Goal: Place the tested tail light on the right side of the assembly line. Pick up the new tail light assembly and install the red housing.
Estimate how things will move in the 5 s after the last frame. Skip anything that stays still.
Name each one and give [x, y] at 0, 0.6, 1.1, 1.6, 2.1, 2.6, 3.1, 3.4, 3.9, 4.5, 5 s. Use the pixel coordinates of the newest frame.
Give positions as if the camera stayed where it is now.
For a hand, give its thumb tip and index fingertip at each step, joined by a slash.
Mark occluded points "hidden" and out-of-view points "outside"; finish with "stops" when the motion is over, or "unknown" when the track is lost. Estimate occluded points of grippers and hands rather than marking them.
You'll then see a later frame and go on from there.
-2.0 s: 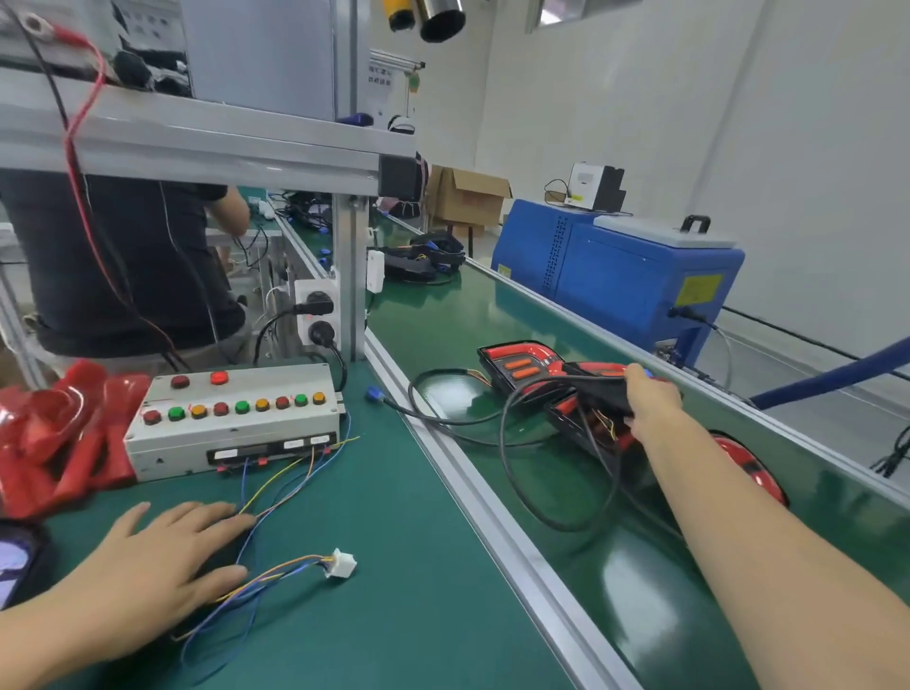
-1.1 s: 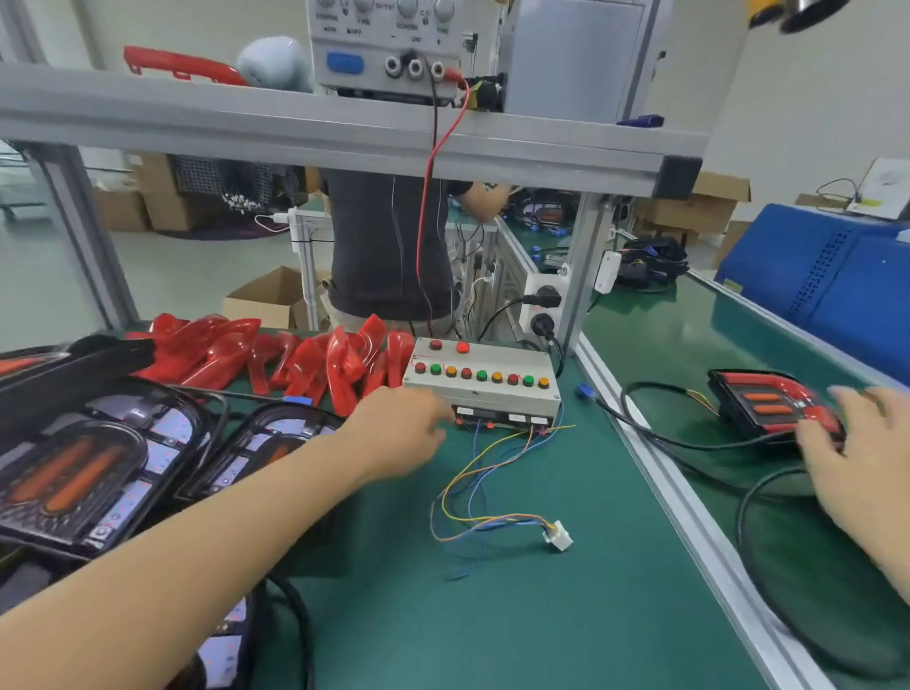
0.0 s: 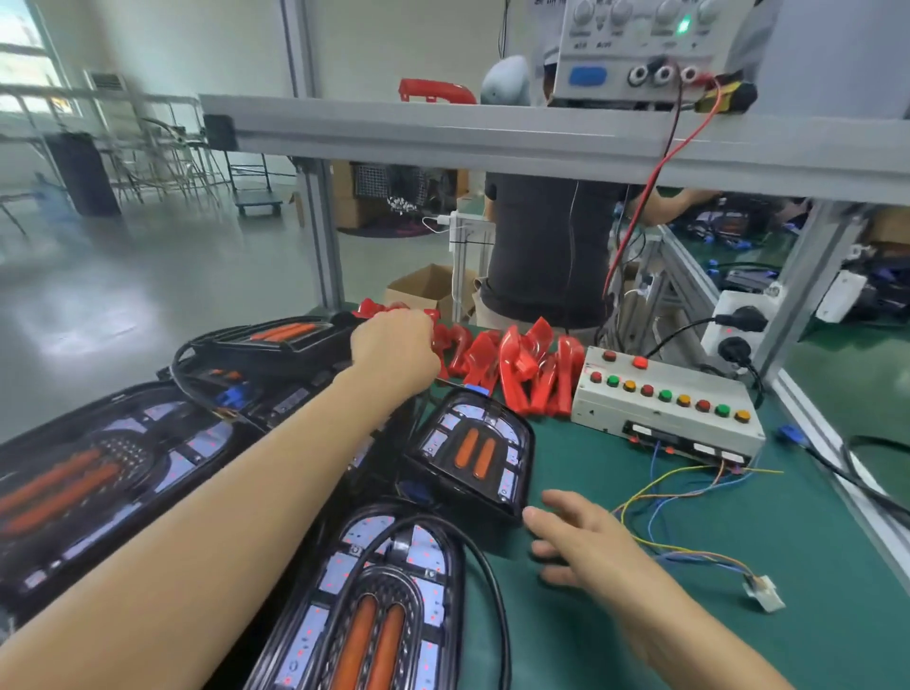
black tail light assembly with orange bars and cable: [282, 343] [259, 342] [523, 301] [632, 394] [641, 408] [730, 417] [823, 513] [805, 527] [860, 551] [780, 550] [796, 572]
left hand: [424, 343]/[426, 339] [338, 332]/[348, 319] [589, 326]/[576, 330] [412, 275]/[366, 273] [466, 320]/[459, 318] [524, 313]/[590, 269] [449, 396]/[496, 426] [576, 487]/[561, 471] [560, 491]/[550, 477] [522, 408]/[517, 403] [489, 366]/[502, 367]
right hand: [518, 508]/[534, 489] [519, 478]/[525, 459] [613, 310]/[543, 304] [678, 405]/[619, 387] [699, 414]/[631, 397] [799, 402]/[726, 392] [892, 497]/[823, 497] [870, 535]/[839, 536] [905, 538]/[854, 543] [823, 540]/[790, 571] [819, 557]/[849, 603]

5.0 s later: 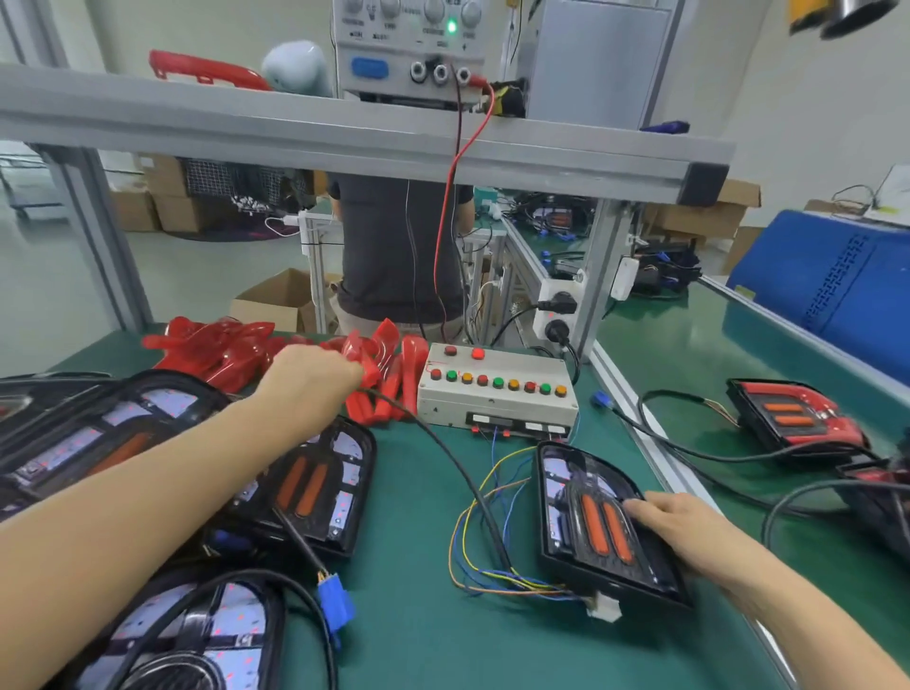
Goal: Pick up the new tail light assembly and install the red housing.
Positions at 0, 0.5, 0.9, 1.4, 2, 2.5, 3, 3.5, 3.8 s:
black tail light assembly with orange bars and cable: [606, 524] [607, 533] [603, 531] [605, 535] [572, 531] [600, 516] [616, 478] [586, 464] [609, 467]
curved red plastic housing: hidden hidden hidden [348, 349] [537, 391] [635, 443] [552, 456] [539, 474] [554, 465]
left hand: [320, 381]/[335, 379] [301, 388]/[302, 387] [355, 339]/[343, 346] [376, 330]/[342, 336] [563, 320]/[528, 352] [557, 439]/[565, 453] [528, 389]/[559, 418] [546, 407]/[531, 389] [565, 400]/[550, 376]
right hand: [622, 505]/[643, 539] [624, 520]/[617, 537] [617, 506]/[612, 495] [626, 496]/[632, 471] [542, 456]/[553, 414] [639, 479]/[631, 471] [553, 530]/[582, 496] [622, 498]/[597, 519] [582, 537]/[563, 516]

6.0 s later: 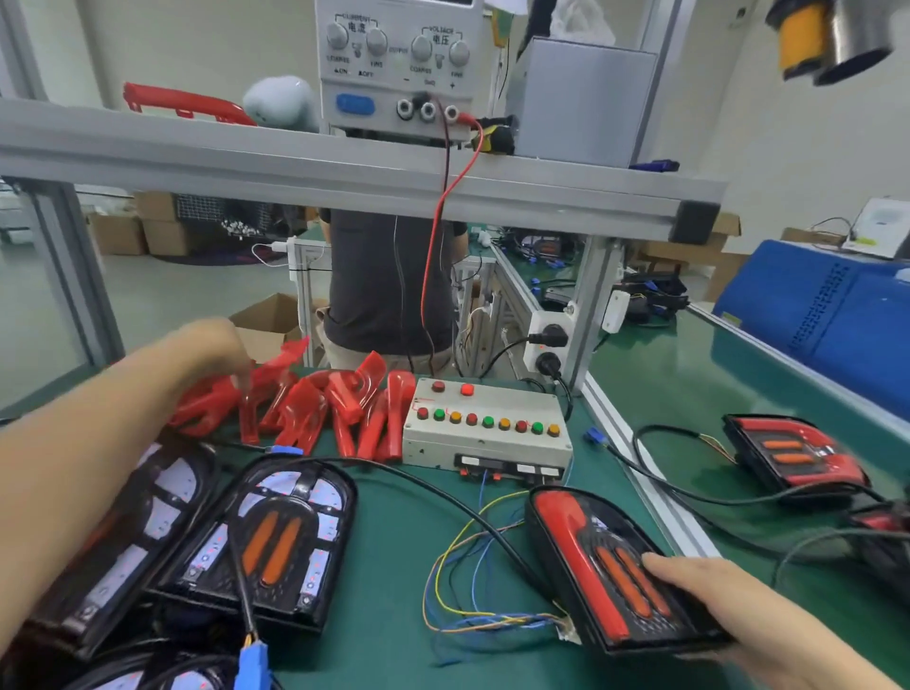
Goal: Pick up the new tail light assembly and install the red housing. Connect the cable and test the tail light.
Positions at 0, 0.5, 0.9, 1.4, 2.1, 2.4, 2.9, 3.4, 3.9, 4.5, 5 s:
black tail light assembly with orange bars and cable: [619, 572] [633, 587] [626, 574] [625, 592] [623, 615] [655, 544] [741, 546] [854, 453] [713, 592] [798, 649] [798, 649]
curved red plastic housing: [580, 559] [601, 574] [588, 558] [584, 578] [558, 598] [593, 534] [663, 491] [791, 411] [643, 570] [736, 612] [736, 612]
curved red plastic housing: [249, 381] [603, 449] [678, 532] [649, 541] [648, 574] [687, 530] [736, 536] [843, 436] [747, 574] hidden hidden
white connector with colored test wires: [567, 629] [567, 629] [567, 629] [567, 629] [567, 629] [567, 629] [567, 629] [567, 629] [567, 629] [567, 629] [601, 628]
left hand: [240, 395]/[221, 371] [614, 463]/[609, 469] [566, 469]/[551, 502] [588, 470]/[582, 486] [602, 491]/[584, 493] [614, 442]/[613, 480] [664, 433]/[679, 457] [260, 643]/[359, 657] [452, 431]/[472, 444] [577, 490]/[588, 515] [561, 681]/[563, 653]
right hand: [632, 580]/[624, 610] [596, 490]/[593, 455] [708, 552]/[695, 546] [669, 572]/[642, 533] [645, 619]/[631, 591] [658, 582]/[663, 554] [798, 516]/[658, 452] outside/[850, 394] [709, 519]/[684, 549] [626, 474]/[602, 476] [733, 413]/[722, 404]

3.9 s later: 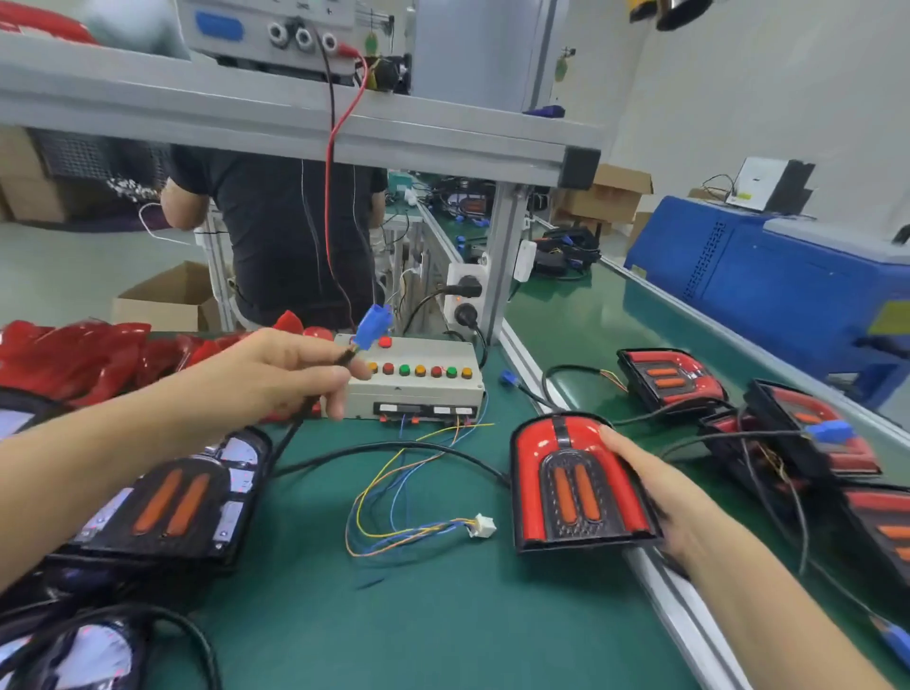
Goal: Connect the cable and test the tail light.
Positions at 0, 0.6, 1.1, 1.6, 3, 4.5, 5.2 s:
black tail light assembly with orange bars and cable: [579, 482] [599, 491] [599, 491] [599, 491] [595, 488] [581, 450] [583, 452]
curved red plastic housing: [530, 477] [574, 482] [574, 482] [574, 482] [559, 472] [541, 431] [540, 436]
curved red plastic housing: [619, 472] hidden hidden hidden hidden [612, 451] [609, 447]
white connector with colored test wires: [482, 526] [482, 526] [491, 528] [429, 382] [402, 404] [440, 421] [440, 421]
left hand: [351, 370]/[373, 381] [474, 416]/[486, 437] [466, 579]/[466, 555] [416, 382]/[431, 370] [391, 394]/[408, 389] [320, 371]/[343, 351] [316, 396]/[334, 350]
right hand: [589, 431]/[573, 460] [514, 397]/[493, 400] [602, 336]/[592, 328] [549, 383]/[535, 345] [570, 436]/[604, 426] [597, 434]/[583, 434] [628, 430]/[585, 427]

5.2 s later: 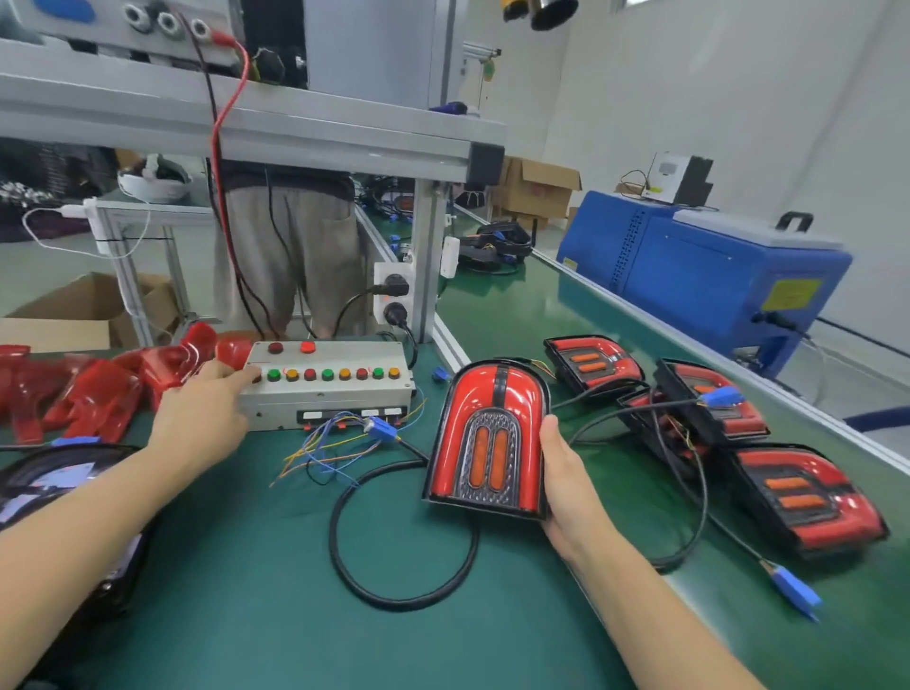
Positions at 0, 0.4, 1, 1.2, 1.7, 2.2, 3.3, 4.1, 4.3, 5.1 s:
black tail light assembly with orange bars and cable: [491, 441] [489, 440] [491, 442] [492, 442] [492, 442] [487, 440] [494, 442] [495, 444] [503, 451] [518, 460]
curved red plastic housing: [454, 430] [452, 430] [453, 429] [454, 428] [453, 429] [450, 428] [458, 428] [459, 434] [467, 440] [485, 431]
curved red plastic housing: [530, 434] [529, 434] [526, 430] [527, 428] [542, 434] [532, 439] [542, 439] [536, 444] [539, 449] [548, 474]
left hand: [229, 410]/[249, 360] [230, 397]/[254, 361] [407, 394]/[392, 361] [412, 406]/[377, 360] [416, 415]/[378, 363] [404, 423]/[380, 366] [389, 413]/[380, 362] [384, 395]/[380, 359] [382, 405]/[398, 379] [381, 411]/[405, 394]
right hand: [545, 416]/[509, 416] [546, 415]/[508, 417] [545, 418]/[506, 419] [546, 417]/[505, 421] [545, 416]/[506, 416] [542, 409]/[504, 418] [554, 418]/[512, 422] [546, 419]/[510, 434] [544, 421]/[518, 442] [384, 415]/[390, 397]

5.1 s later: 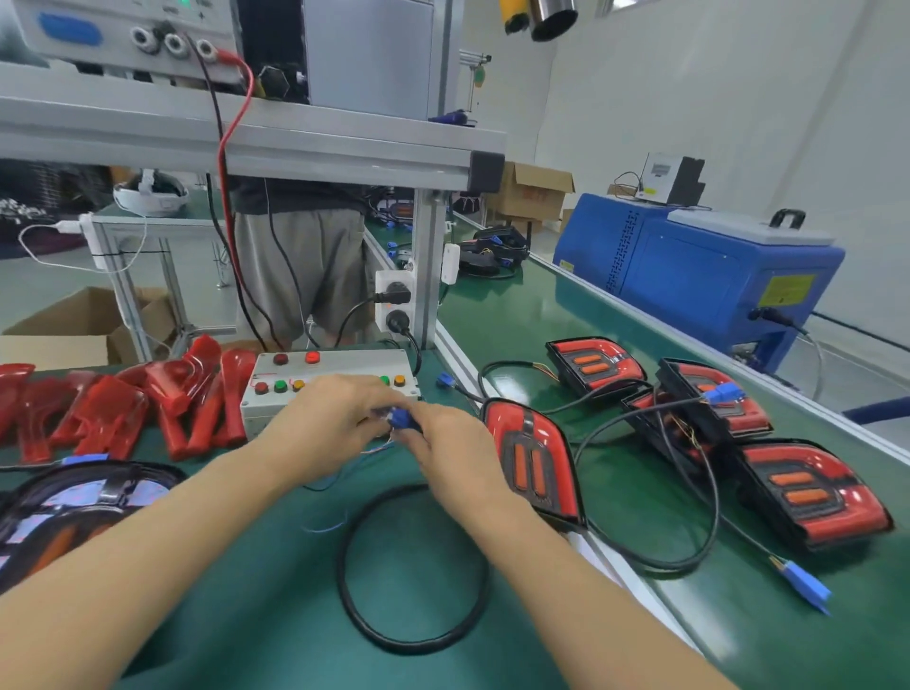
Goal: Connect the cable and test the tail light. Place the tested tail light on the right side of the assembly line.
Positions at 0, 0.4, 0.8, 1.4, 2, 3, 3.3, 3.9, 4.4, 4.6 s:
black tail light assembly with orange bars and cable: [533, 464] [533, 464] [528, 459] [529, 452] [834, 377] [813, 454] [834, 451] [834, 451] hidden hidden
curved red plastic housing: [498, 431] [498, 431] [496, 442] [500, 444] [807, 347] [793, 424] hidden hidden hidden hidden
curved red plastic housing: [562, 464] [562, 464] [569, 450] [579, 434] [904, 378] [858, 455] [874, 475] [874, 475] hidden hidden
white connector with colored test wires: [384, 417] [302, 427] [434, 460] stops
left hand: [390, 420]/[413, 402] [293, 438]/[319, 410] [443, 632]/[470, 543] [476, 559]/[494, 502] [400, 556]/[409, 442] [456, 534]/[467, 507] [440, 536]/[453, 507] [383, 544]/[396, 523] [55, 400]/[98, 390] [44, 458]/[19, 454]
right hand: [393, 424]/[398, 406] [530, 385]/[548, 418] [543, 446]/[582, 488] [550, 449]/[567, 461] [868, 400]/[868, 399] [861, 462]/[907, 504] [735, 451]/[763, 414] [753, 465]/[767, 405] [347, 638]/[318, 595] [328, 632]/[304, 584]

